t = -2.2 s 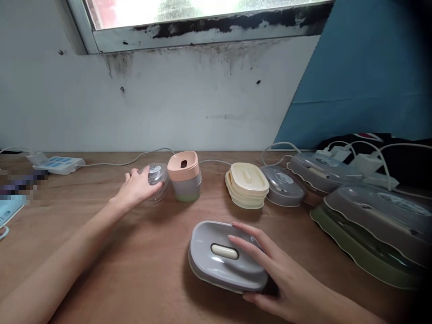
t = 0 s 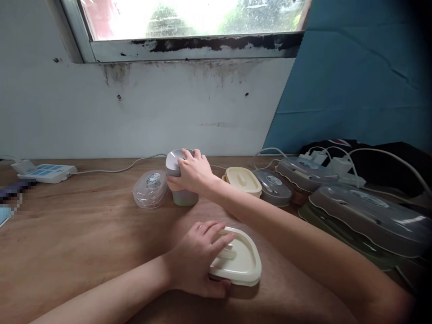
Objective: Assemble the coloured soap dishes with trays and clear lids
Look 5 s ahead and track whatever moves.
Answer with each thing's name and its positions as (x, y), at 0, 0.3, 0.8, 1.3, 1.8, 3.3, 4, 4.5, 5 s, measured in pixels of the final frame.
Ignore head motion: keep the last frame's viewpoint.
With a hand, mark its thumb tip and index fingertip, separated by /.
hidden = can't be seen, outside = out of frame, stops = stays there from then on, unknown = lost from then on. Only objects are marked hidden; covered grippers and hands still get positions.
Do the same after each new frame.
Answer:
cream oval tray: (234, 257) (234, 256) (229, 242) (247, 171) (248, 177) stops
clear lid with round sticker: (273, 184) (273, 184) (273, 184) hidden hidden (148, 239) (152, 237) stops
grey slotted soap dish: (275, 193) (275, 193) (275, 193) (273, 192) (271, 191) (221, 245) (218, 197) (212, 187) (216, 191)
cream oval tray: hidden hidden hidden hidden hidden (218, 270) (222, 249) (222, 249) (220, 251)
left hand: (226, 292)/(238, 236) (227, 292)/(236, 237) (224, 264)/(225, 226) (209, 237)/(214, 213) (210, 239)/(211, 222) (156, 256)/(141, 226) (192, 181)/(189, 166) stops
right hand: (165, 177)/(179, 168) (160, 181)/(177, 171) (235, 273)/(219, 215) (237, 184)/(254, 158) (271, 182)/(274, 174) (243, 271)/(224, 245) (214, 218)/(221, 207) (200, 199)/(211, 196) (229, 287)/(215, 231)

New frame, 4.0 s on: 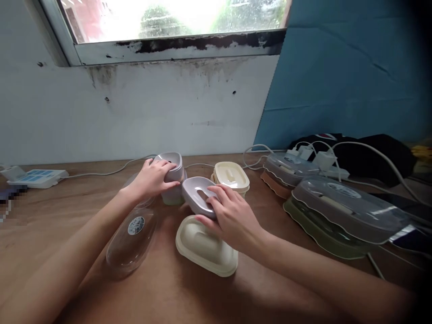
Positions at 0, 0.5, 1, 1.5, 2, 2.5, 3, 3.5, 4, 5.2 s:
cream oval tray: (231, 175) (231, 175) (231, 175) (229, 175) (227, 175) (236, 165) (255, 190) (261, 194) stops
grey slotted soap dish: (200, 195) (198, 185) (202, 189) stops
cream oval tray: (206, 246) (206, 246) (204, 248) (232, 165) (228, 169) (239, 157) (256, 182) (255, 183) (261, 186) (261, 186)
clear lid with round sticker: (348, 200) (348, 200) (348, 200) (348, 200) (348, 200) (348, 200) (348, 200) (348, 200) (322, 197) (133, 237)
grey slotted soap dish: (344, 215) (344, 215) (344, 215) (344, 215) (344, 215) (344, 215) (344, 215) (344, 215) (320, 208) (218, 245)
left hand: (178, 181)/(177, 167) (179, 182)/(177, 170) (178, 183)/(177, 169) (205, 193)/(208, 184) (230, 258)/(233, 248) (228, 256)/(233, 248) (229, 256)/(236, 250) (228, 256)/(237, 250) (229, 255)/(240, 234) (138, 252)/(125, 226)
right hand: (196, 216)/(206, 205) (188, 198)/(200, 195) (209, 281)/(200, 228) (225, 175)/(239, 155) (219, 183)/(228, 166) (232, 172)/(242, 154) (247, 193)/(253, 183) (251, 191)/(257, 177) (297, 217)/(309, 186) (232, 274)/(214, 243)

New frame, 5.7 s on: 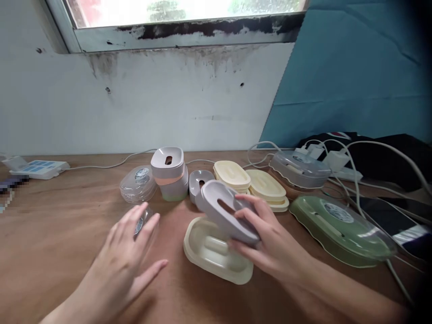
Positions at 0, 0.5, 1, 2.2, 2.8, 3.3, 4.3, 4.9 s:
grey slotted soap dish: (227, 212) (201, 165) (198, 178) (202, 179) stops
cream oval tray: (217, 252) (219, 249) (219, 248) (261, 177) stops
clear lid with round sticker: (340, 221) (340, 221) (340, 221) (340, 221) hidden hidden (152, 198) (130, 235)
green slotted soap dish: (337, 233) (337, 233) (337, 233) (337, 233) (337, 233) (287, 237) (223, 242) (220, 246)
left hand: (162, 252)/(160, 217) (224, 284)/(227, 249) (223, 281)/(227, 251) (217, 285)/(229, 289) (217, 284)/(231, 289) (217, 284)/(231, 289) (153, 231)/(143, 191) (129, 250)/(119, 225)
right hand: (232, 235)/(232, 222) (191, 180)/(208, 172) (194, 196)/(203, 180) (254, 187)/(265, 178) (276, 201)/(260, 186) unknown

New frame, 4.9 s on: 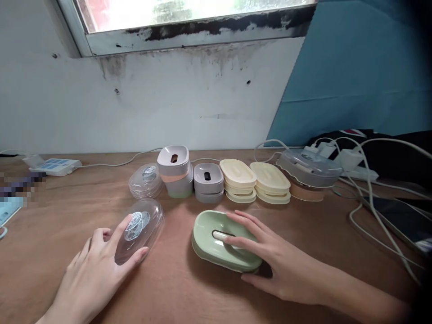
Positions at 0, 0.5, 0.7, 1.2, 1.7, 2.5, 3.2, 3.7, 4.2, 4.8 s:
clear lid with round sticker: (138, 229) (129, 226) (129, 226) (129, 226) (129, 226) (129, 226) (129, 226) (129, 226) hidden hidden
green slotted soap dish: (225, 240) (226, 208) (226, 163) (201, 170) (206, 171) stops
cream oval tray: (220, 264) (230, 261) (220, 246) (218, 245) (215, 243) (267, 170) stops
clear lid with round sticker: (309, 163) (309, 163) (309, 163) (309, 163) (309, 163) (309, 163) (268, 215) (185, 205) (137, 226) (132, 224)
grey slotted soap dish: (308, 174) (308, 174) (308, 174) (308, 174) (308, 174) (308, 174) (265, 226) (230, 248) (229, 247) (239, 219)
cream oval tray: hidden hidden hidden hidden hidden hidden hidden (223, 275) (222, 273) (226, 256)
left hand: (138, 242)/(128, 220) (208, 265)/(226, 243) (213, 271)/(233, 255) (216, 277)/(233, 260) (202, 260)/(223, 257) (197, 254)/(214, 266) (214, 259)/(223, 221) (180, 235)/(175, 190) (137, 242)/(129, 213) (146, 247)/(126, 206)
right hand: (243, 274)/(222, 240) (233, 234)/(223, 214) (222, 179)/(224, 168) (201, 183)/(204, 171) (221, 248)/(214, 208) (265, 172)/(273, 163) (275, 241)/(276, 196) (249, 273)/(242, 214) (248, 276)/(227, 241) (250, 247)/(242, 226)

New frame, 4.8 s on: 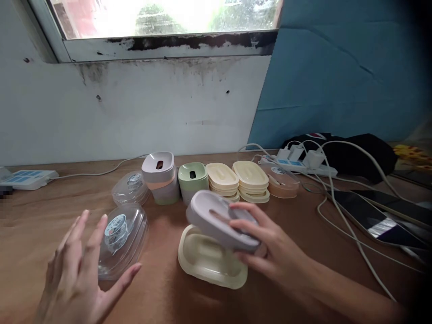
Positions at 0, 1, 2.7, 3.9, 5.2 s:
grey slotted soap dish: (223, 221) (189, 172) (192, 169) stops
cream oval tray: (212, 258) (219, 252) (224, 170) stops
clear lid with round sticker: (279, 175) (279, 175) (279, 178) (204, 218) (116, 223)
pink slotted soap dish: (281, 184) (281, 184) (281, 187) (212, 243) (208, 240)
left hand: (131, 258)/(107, 217) (216, 284)/(218, 240) (202, 263)/(216, 246) (202, 238)/(198, 199) (119, 218)/(108, 198)
right hand: (234, 247)/(226, 227) (186, 187)/(191, 165) (270, 177)/(271, 171) (228, 269)/(224, 201) (225, 264)/(205, 233)

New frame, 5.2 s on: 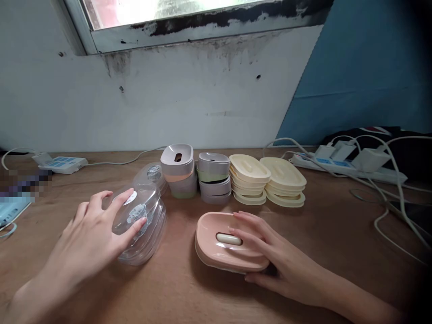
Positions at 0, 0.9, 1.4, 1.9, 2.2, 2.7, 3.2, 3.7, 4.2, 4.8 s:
green slotted soap dish: (213, 176) (213, 176) (217, 175) (215, 173) (216, 175) (214, 183) (214, 185) stops
grey slotted soap dish: (213, 163) (213, 163) (218, 159) (216, 162) (218, 165) (218, 166) (223, 166) (217, 168) stops
clear lid with round sticker: (137, 212) (138, 226) (138, 226) (138, 226) (138, 226) (138, 226) (138, 226) (138, 226) (138, 226) hidden
pink slotted soap dish: (230, 241) (225, 238) (225, 239) (226, 238) (226, 238) (226, 238) (226, 238) (235, 247) (228, 244) (232, 149)
cream oval tray: (225, 267) (221, 262) (222, 264) (225, 264) (225, 264) (225, 264) (224, 264) (235, 275) (228, 274) (229, 248)
left hand: (140, 208)/(130, 188) (210, 165)/(208, 144) (221, 173)/(221, 162) (217, 174)/(220, 166) (220, 178)/(225, 165) (215, 186)/(218, 170) (212, 193)/(223, 174) (213, 284)/(232, 229) (201, 262)/(231, 214) (175, 249)/(178, 196)
right hand: (249, 271)/(227, 233) (244, 273)/(225, 241) (245, 278)/(226, 244) (237, 204)/(227, 186) (225, 198)/(218, 190) (228, 195)/(222, 193) (251, 284)/(226, 231) (260, 286)/(235, 238) (254, 284)/(228, 259) (223, 166)/(231, 159)

